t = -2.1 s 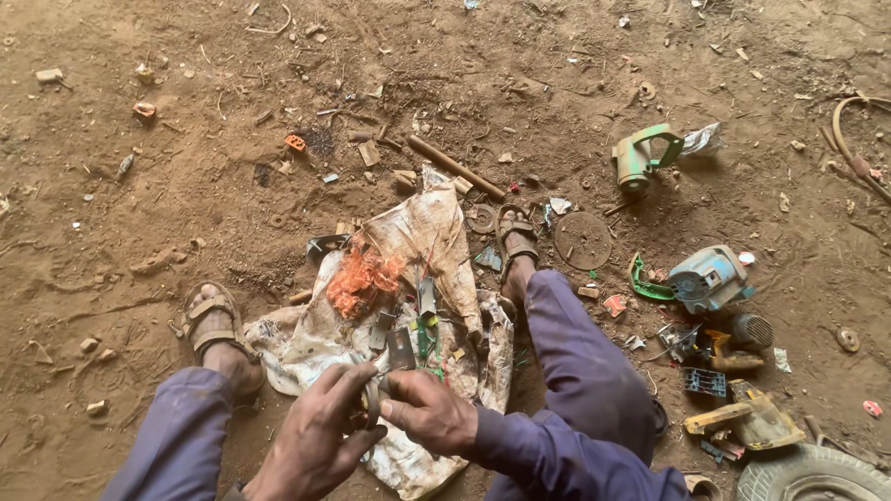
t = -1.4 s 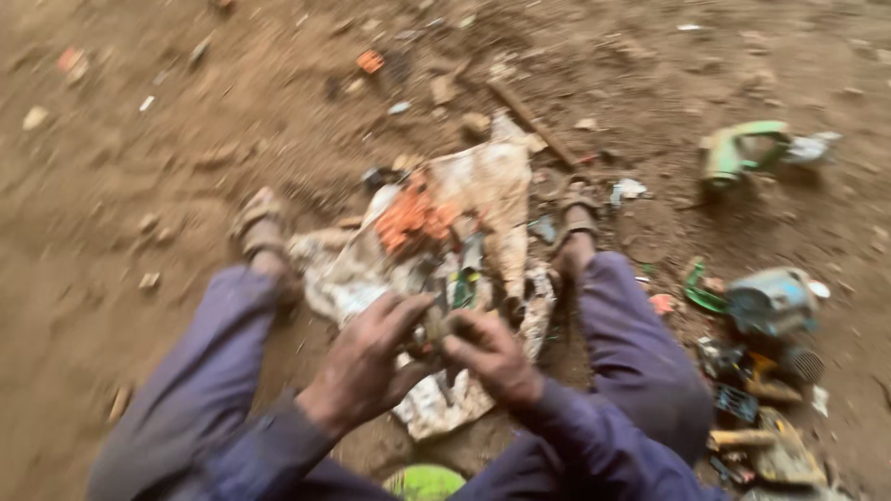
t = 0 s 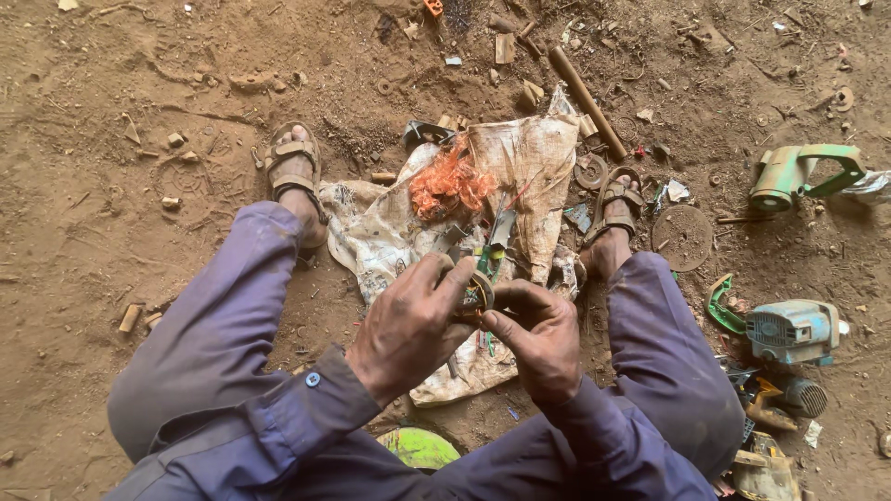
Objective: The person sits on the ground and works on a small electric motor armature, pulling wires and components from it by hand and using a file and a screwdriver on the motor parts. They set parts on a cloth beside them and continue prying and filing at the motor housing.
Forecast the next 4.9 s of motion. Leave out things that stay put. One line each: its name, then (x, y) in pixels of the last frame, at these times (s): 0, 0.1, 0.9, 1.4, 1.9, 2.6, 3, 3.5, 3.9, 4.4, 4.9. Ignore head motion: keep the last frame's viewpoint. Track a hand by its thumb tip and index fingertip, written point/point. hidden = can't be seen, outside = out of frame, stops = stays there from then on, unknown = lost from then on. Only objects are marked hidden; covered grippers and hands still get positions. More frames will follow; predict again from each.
round motor stator with copper windings: (475, 296) (471, 297) (484, 282) (486, 285) (476, 283) (464, 268) (468, 269) (466, 278) (461, 279) (469, 279) (490, 262)
left hand: (474, 330)/(470, 256) (467, 331)/(466, 257) (462, 282)/(470, 245) (460, 284)/(472, 243) (444, 274)/(446, 239) (466, 300)/(455, 233) (456, 267)/(454, 243) (446, 267)/(446, 261) (445, 275)/(435, 267) (452, 275)/(442, 272) (430, 246)/(431, 232)
right hand: (485, 317)/(480, 299) (481, 318)/(478, 300) (493, 295)/(497, 279) (484, 283)/(496, 294) (483, 299)/(498, 311) (486, 276)/(477, 246) (494, 268)/(463, 250) (491, 262)/(455, 258) (476, 272)/(455, 269) (479, 269)/(453, 248) (530, 231)/(468, 235)

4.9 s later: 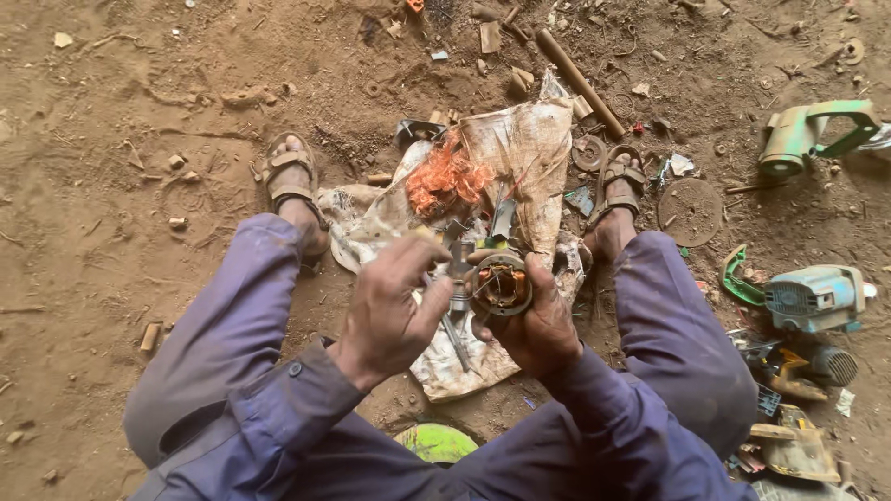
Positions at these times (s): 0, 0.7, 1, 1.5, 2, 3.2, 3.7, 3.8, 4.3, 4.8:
round motor stator with copper windings: (500, 284) (470, 258) (446, 250) (422, 212) (414, 239) (415, 229) (410, 233) (414, 232) (409, 252) (384, 264)
left hand: (444, 281)/(444, 267) (450, 276)/(452, 269) (434, 248)/(435, 285) (407, 243)/(391, 266) (389, 256)/(393, 229) (404, 249)/(382, 235) (403, 252)/(388, 235) (398, 259)/(387, 232) (403, 255)/(403, 227) (365, 252)/(378, 225)
right hand: (535, 254)/(479, 259) (497, 228)/(455, 237) (465, 220)/(421, 238) (433, 185)/(396, 201) (439, 212)/(405, 232) (416, 252)/(422, 217) (415, 254)/(427, 217) (416, 255)/(427, 219) (409, 254)/(426, 239) (420, 265)/(398, 241)

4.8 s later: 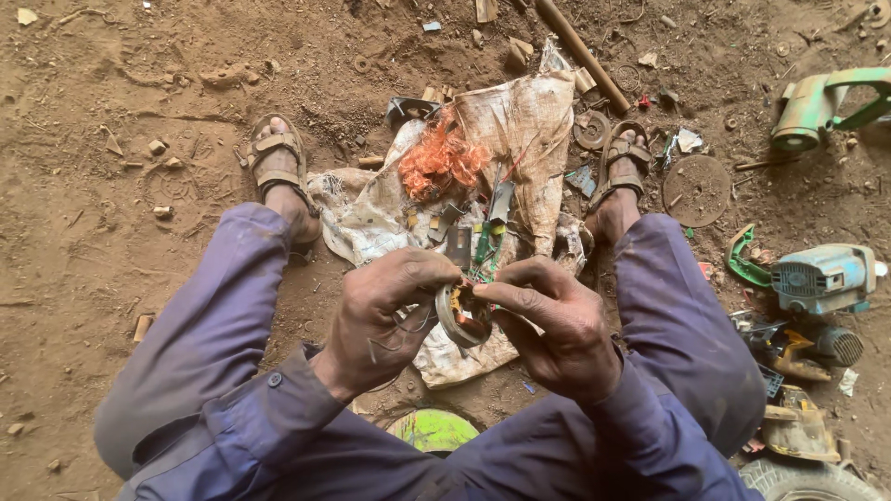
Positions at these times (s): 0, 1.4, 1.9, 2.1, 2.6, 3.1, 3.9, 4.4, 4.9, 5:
round motor stator with copper windings: (462, 312) (457, 307) (471, 297) (472, 303) (477, 309) (473, 298) (474, 294) (471, 299) stops
left hand: (440, 298)/(457, 275) (415, 311)/(456, 275) (462, 329)/(478, 280) (465, 330)/(481, 281) (472, 337)/(484, 281) (455, 325)/(472, 277) (460, 323)/(472, 274) (445, 317)/(467, 276) stops
right hand: (495, 309)/(477, 291) (477, 318)/(470, 288) (481, 305)/(494, 263) (484, 303)/(494, 270) (496, 299)/(504, 270) (491, 317)/(493, 280) (497, 304)/(489, 270) (502, 304)/(488, 272) stops

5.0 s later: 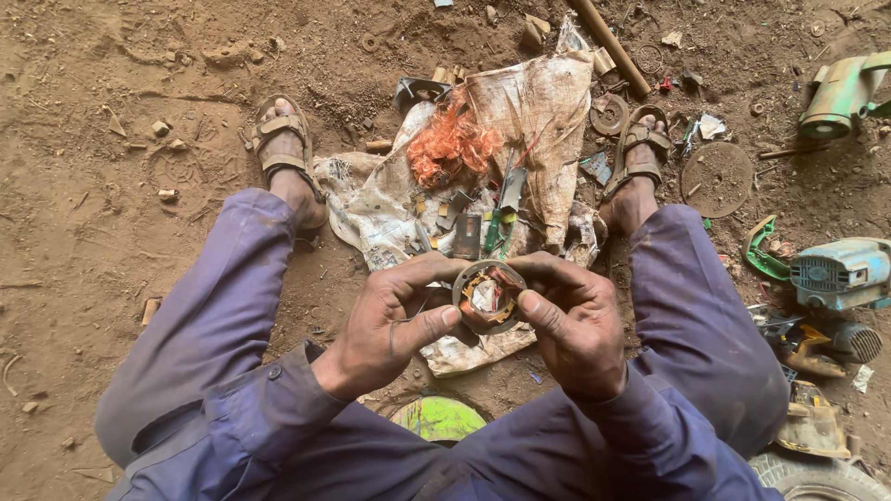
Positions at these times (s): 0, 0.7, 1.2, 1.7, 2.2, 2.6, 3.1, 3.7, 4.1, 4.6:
round motor stator with copper windings: (489, 296) (493, 299) (495, 301) (495, 300) (486, 302) (483, 304) (489, 315) (499, 340) (511, 338) (513, 336)
left hand: (460, 315)/(482, 273) (462, 319)/(487, 276) (468, 324)/(490, 280) (466, 319)/(485, 276) (449, 316)/(479, 281) (450, 311)/(479, 280) (459, 340)/(463, 312) (432, 383)/(460, 360) (460, 393)/(477, 368) (461, 387)/(478, 358)
right hand: (524, 298)/(503, 266) (531, 300)/(510, 264) (534, 303)/(513, 267) (532, 310)/(514, 269) (517, 323)/(506, 284) (509, 329)/(506, 283) (511, 323)/(504, 284) (526, 330)/(517, 308) (535, 329)/(527, 311) (532, 325)/(528, 308)

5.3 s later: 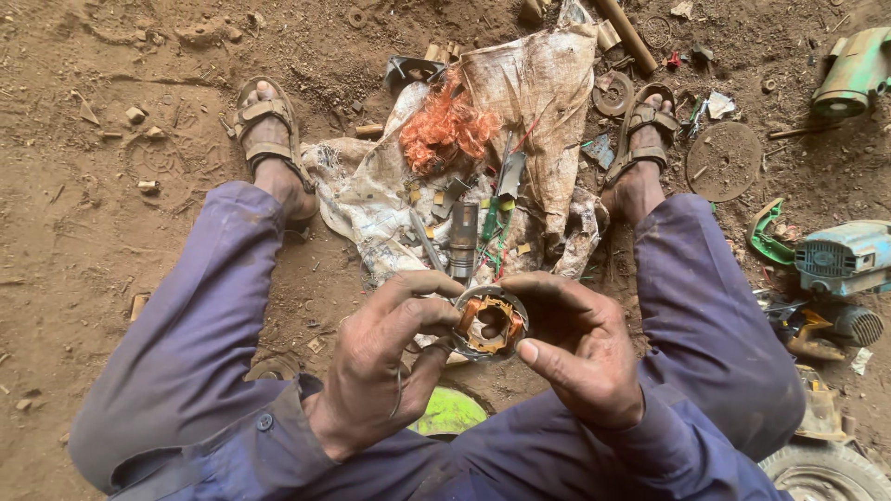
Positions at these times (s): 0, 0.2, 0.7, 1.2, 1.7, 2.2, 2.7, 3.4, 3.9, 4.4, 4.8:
round motor stator with copper windings: (489, 323) (491, 319) (483, 314) (476, 313) (482, 284) (418, 231) (402, 218) (413, 217) stops
long gray metal file: (429, 248) (429, 248) (429, 248) (429, 248) (429, 248) (429, 248) (378, 225) (342, 229) (361, 236) (365, 229) (352, 236)
left hand: (445, 344)/(458, 315) (445, 345)/(458, 313) (455, 327)/(451, 305) (451, 317)/(453, 302) (453, 303)/(460, 274) (400, 242)/(401, 237) (394, 215)/(392, 209) (404, 215)/(397, 213) stops
right hand: (526, 348)/(507, 286) (515, 345)/(507, 280) (501, 347)/(501, 284) (491, 347)/(495, 284) (501, 310)/(500, 260) (452, 282)/(451, 264) (442, 285)/(452, 286) (456, 267)/(458, 290) (462, 275)/(476, 269) (464, 274)/(467, 269) (453, 276)/(458, 265)

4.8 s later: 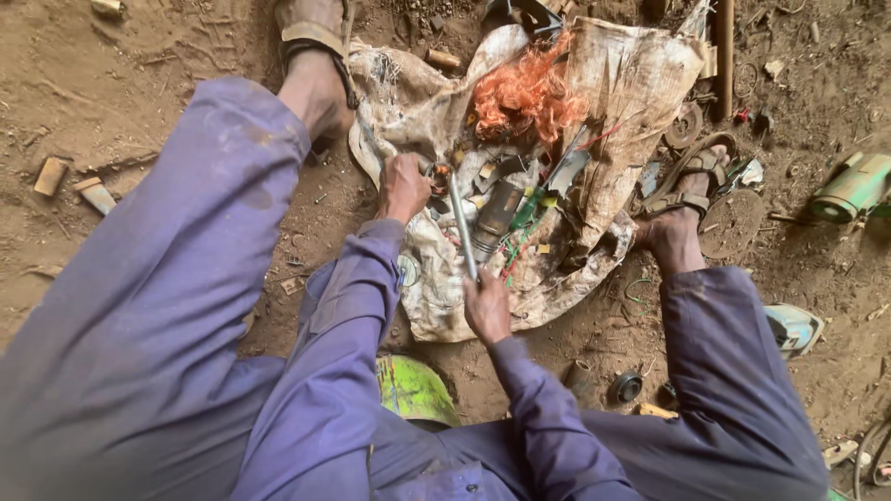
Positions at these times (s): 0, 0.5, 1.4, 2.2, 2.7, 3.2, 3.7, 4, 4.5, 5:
round motor stator with copper windings: (437, 177) (439, 179) (441, 169) (445, 163) (448, 168) stops
long gray metal file: (464, 230) (471, 234) (487, 215) (525, 136) (535, 152) (509, 165) (489, 189) (533, 152) (509, 184) (718, 235)
left hand: (432, 171)/(421, 173) (437, 172)/(426, 166) (434, 165)/(437, 155) (434, 148)/(430, 164) (444, 160)/(433, 175) (432, 161)/(432, 178) (435, 158)/(437, 166) (457, 153)/(446, 162) (455, 164)/(447, 162) (451, 159)/(442, 162)
right hand: (468, 260)/(473, 247) (470, 267)/(476, 260) (477, 247)/(484, 235) (497, 202)/(481, 208) (526, 211)/(499, 220) (491, 205)/(481, 232) (464, 222)/(459, 233) (497, 201)/(493, 225) (481, 217)/(471, 243) (613, 262)/(578, 245)

